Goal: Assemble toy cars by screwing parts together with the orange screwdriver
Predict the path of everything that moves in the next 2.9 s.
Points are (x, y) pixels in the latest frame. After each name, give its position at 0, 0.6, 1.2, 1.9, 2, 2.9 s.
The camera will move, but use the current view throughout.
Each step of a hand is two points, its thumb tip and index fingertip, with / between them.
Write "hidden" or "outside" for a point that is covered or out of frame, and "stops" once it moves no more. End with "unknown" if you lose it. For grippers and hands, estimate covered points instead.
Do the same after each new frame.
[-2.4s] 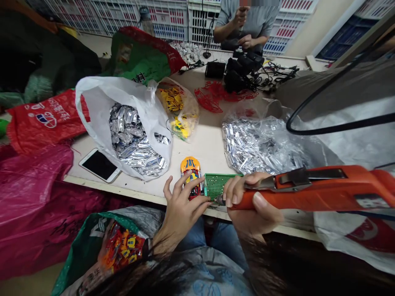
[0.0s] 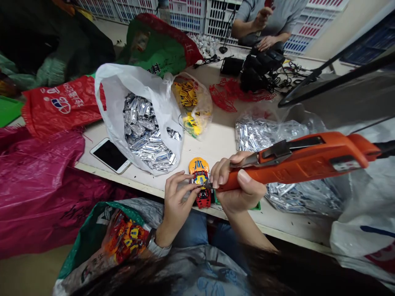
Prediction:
orange electric screwdriver: (293, 162) (294, 164) (293, 166) (282, 169) (282, 170) (259, 155)
left hand: (196, 187)/(198, 186) (194, 188)/(198, 186) (194, 189)/(198, 187) (202, 198)/(199, 181) stops
right hand: (236, 172)/(234, 163) (235, 174)/(233, 164) (231, 175)/(231, 167) (222, 176)/(223, 170) (221, 177)/(221, 170) (213, 176)/(215, 167)

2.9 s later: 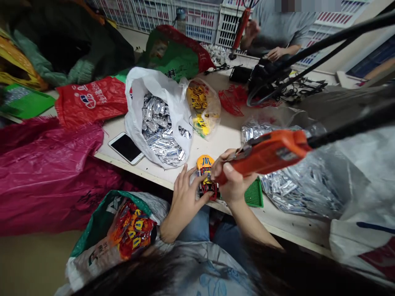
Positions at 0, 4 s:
orange electric screwdriver: (264, 155) (326, 133)
yellow and red toy car: (207, 177) (193, 166)
left hand: (209, 192)/(205, 176) (193, 178)/(196, 165)
right hand: (224, 165)/(225, 159) (272, 197)/(269, 187)

